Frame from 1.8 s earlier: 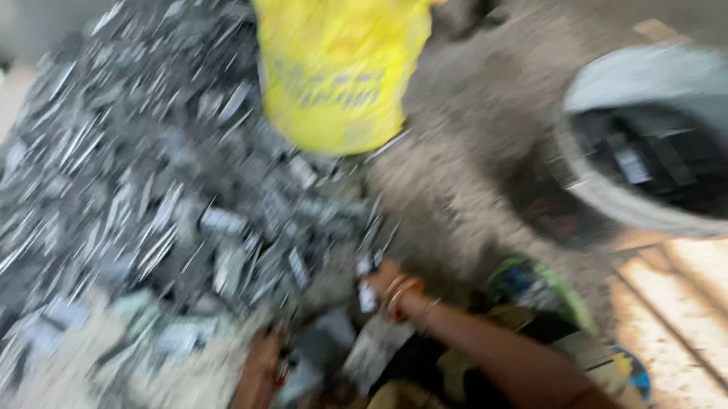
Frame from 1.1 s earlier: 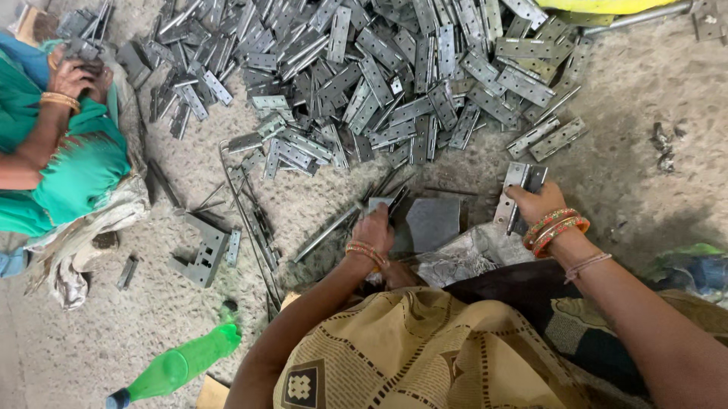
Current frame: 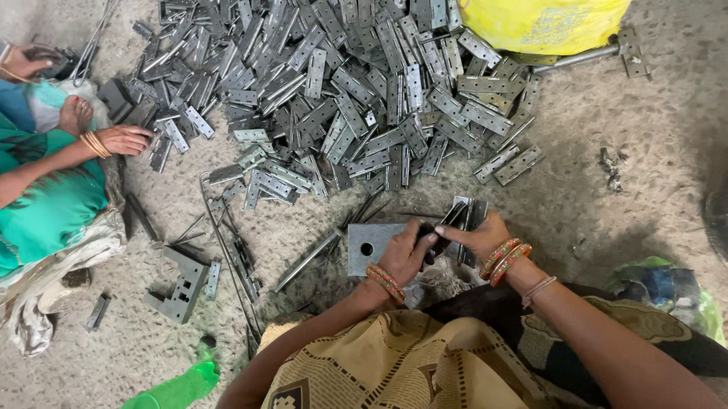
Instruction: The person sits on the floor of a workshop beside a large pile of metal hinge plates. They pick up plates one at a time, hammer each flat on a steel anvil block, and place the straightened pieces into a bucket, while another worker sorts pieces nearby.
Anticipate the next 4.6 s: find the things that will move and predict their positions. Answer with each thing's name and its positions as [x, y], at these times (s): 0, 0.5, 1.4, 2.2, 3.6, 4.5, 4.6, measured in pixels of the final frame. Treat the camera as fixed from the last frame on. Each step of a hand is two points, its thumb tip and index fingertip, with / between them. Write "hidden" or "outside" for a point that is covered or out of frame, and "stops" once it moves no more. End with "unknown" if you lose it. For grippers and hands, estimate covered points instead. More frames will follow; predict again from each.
metal-handled hammer: [309, 259] [309, 259] [309, 259] [309, 259] [311, 199] [310, 162] [334, 175]
stack of opened steel hinges: [469, 225] [469, 236] outside hidden hidden hidden hidden
steel hinge: [446, 225] [449, 232] [405, 244] [422, 248] [372, 228] [390, 225] [387, 225]
left hand: [434, 236]/[424, 231] [435, 248]/[432, 239] [403, 230]/[403, 233] [415, 272]/[405, 264] [301, 240]/[296, 238] [300, 230]/[293, 221] [320, 247]/[314, 236]
right hand: [441, 231]/[447, 223] [451, 231]/[449, 228] outside [428, 252]/[425, 243] [380, 233]/[390, 220] [395, 229]/[403, 217] [392, 229]/[394, 216]

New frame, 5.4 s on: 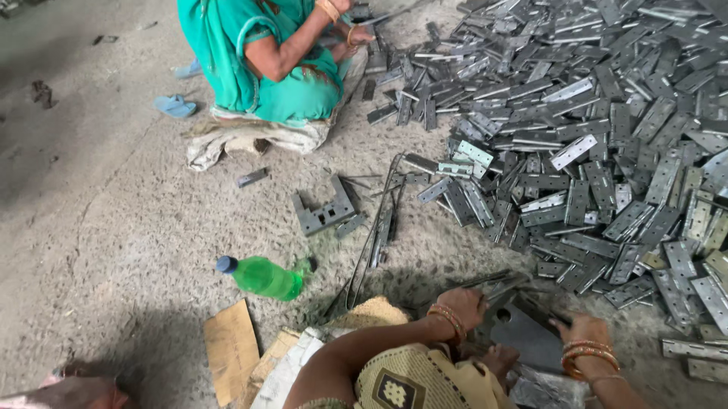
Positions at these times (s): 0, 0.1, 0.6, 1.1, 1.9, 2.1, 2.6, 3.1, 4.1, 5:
metal-handled hammer: [497, 292] [502, 282] [507, 302] [527, 277] [509, 312] [502, 311] [497, 294] [519, 317] [510, 284] [575, 304]
steel hinge: [541, 311] [544, 311] [532, 319] [534, 323] [533, 328] [533, 325] [551, 325] [555, 335] [551, 326] [556, 334]
left hand: [487, 303]/[475, 303] [488, 295]/[478, 295] [491, 322]/[478, 313] [513, 301]/[504, 289] [484, 339]/[471, 322] [474, 331]/[462, 326] [480, 307]/[463, 303] [492, 328]/[479, 324] [495, 296]/[477, 300] [527, 319]/[527, 308]
right hand: [547, 317]/[563, 313] [547, 322]/[564, 321] [540, 332]/[552, 325] [543, 334]/[549, 321] [538, 338]/[544, 329] [525, 337]/[549, 328] [551, 339]/[588, 343] [551, 342]/[589, 364] [547, 331]/[565, 320] [549, 331]/[562, 321]

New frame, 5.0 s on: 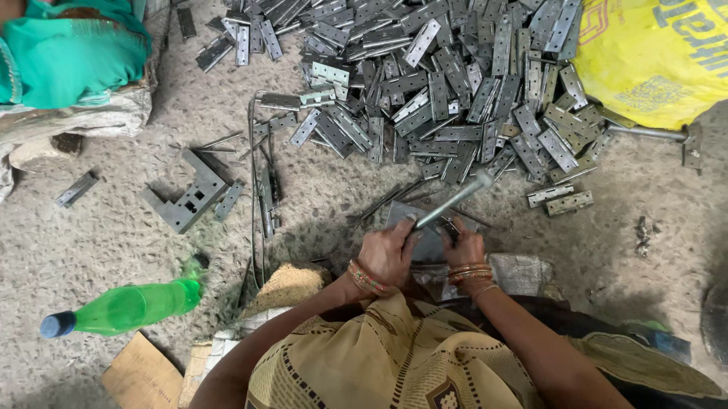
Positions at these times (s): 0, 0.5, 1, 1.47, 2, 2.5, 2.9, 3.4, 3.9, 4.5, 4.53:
metal-handled hammer: [449, 204] [369, 196] [370, 210] stops
steel hinge: [448, 231] [460, 232] outside hidden hidden hidden hidden hidden hidden hidden hidden
steel hinge: hidden hidden hidden hidden [532, 161] [509, 153] [477, 192] [527, 222] [545, 209] [543, 214] [547, 217]
left hand: [414, 236]/[412, 225] [350, 215]/[343, 212] [359, 202]/[350, 201] [432, 191]/[426, 183] [519, 182]/[516, 168] [508, 178]/[517, 149] [465, 203]/[459, 190] [507, 230]/[519, 205] [534, 212]/[518, 206] [526, 214]/[525, 224] [528, 216]/[525, 226]
right hand: [442, 230]/[450, 217] [460, 224]/[468, 236] outside outside [636, 197]/[639, 190] [575, 202]/[576, 195] [529, 220]/[531, 212] [526, 211]/[523, 221] [545, 201]/[536, 210] [544, 202]/[542, 201] [544, 203]/[543, 202]

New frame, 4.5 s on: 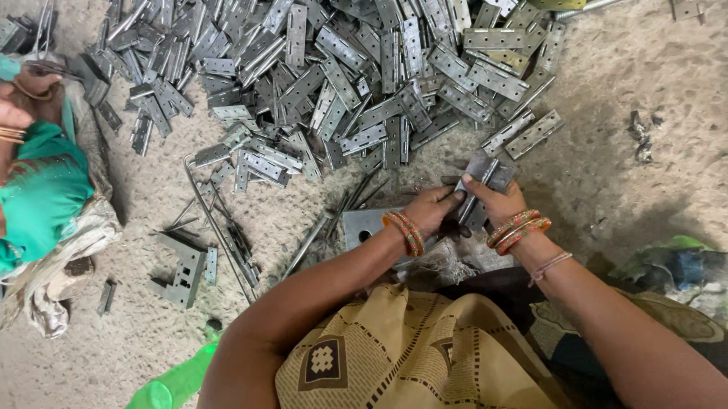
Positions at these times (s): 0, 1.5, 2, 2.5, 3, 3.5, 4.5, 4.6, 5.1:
steel hinge: [482, 189] [484, 190] [475, 198] [474, 202] [468, 203] [471, 208] [501, 178] [498, 178] [516, 171]
steel hinge: hidden [407, 176] [393, 209] [450, 202] [445, 201] [447, 208] [398, 203] [423, 218] [404, 198]
left hand: [461, 195]/[466, 203] [402, 176]/[395, 173] [393, 231]/[383, 218] [445, 225]/[427, 214] [430, 216]/[422, 212] [427, 225]/[424, 219] [401, 206]/[404, 198] [409, 221]/[405, 221] [402, 203]/[406, 197]
right hand: [470, 177]/[471, 174] [475, 183]/[476, 177] [467, 194]/[469, 192] [445, 202]/[457, 209] [443, 208]/[449, 202] [456, 210]/[457, 202] [493, 161]/[496, 163] [490, 163]/[495, 166] [509, 156]/[511, 155]

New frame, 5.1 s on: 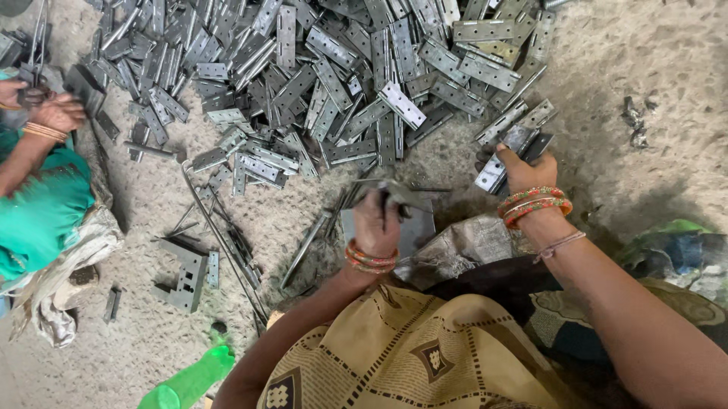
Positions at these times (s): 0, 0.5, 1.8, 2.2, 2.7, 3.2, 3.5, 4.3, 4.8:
steel hinge: [508, 161] [482, 180] hidden hidden hidden hidden hidden hidden hidden
steel hinge: [398, 193] [416, 197] [479, 186] [482, 184] [473, 190] [463, 203] stops
steel hinge: hidden hidden [345, 160] [331, 177] [385, 177] [407, 203] [438, 204] [434, 214] [431, 215]
left hand: [396, 198]/[400, 192] [409, 208]/[405, 213] [355, 176]/[345, 165] [343, 180]/[336, 175] [386, 202]/[375, 196] [400, 225]/[392, 218] [435, 223]/[418, 220] [422, 223]/[420, 223] [413, 222]/[423, 219]
right hand: [501, 147]/[503, 146] [475, 157]/[480, 165] [472, 176]/[479, 171] [474, 175]/[483, 172] [465, 184]/[467, 176] [445, 194]/[454, 188] [437, 197]/[450, 188] [444, 209]/[446, 193] [440, 209]/[439, 192]

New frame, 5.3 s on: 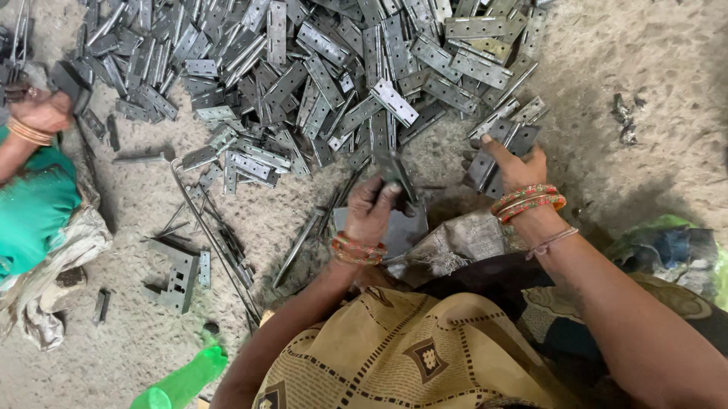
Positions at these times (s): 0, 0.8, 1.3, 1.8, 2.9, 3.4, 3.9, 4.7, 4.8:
steel hinge: [500, 159] [472, 182] hidden hidden hidden hidden hidden hidden hidden
steel hinge: [396, 180] [440, 167] [540, 137] outside hidden hidden hidden hidden hidden
steel hinge: hidden hidden [378, 143] [385, 134] [388, 210] [427, 202] [424, 196] [418, 195] [404, 175]
left hand: [396, 194]/[402, 189] [406, 175]/[409, 187] [384, 166]/[373, 156] [394, 157]/[371, 133] [382, 230]/[370, 222] [419, 227]/[411, 212] [410, 211]/[400, 214] [402, 199]/[402, 199] [389, 197]/[394, 191]
right hand: [488, 139]/[501, 137] [474, 148]/[468, 152] unknown

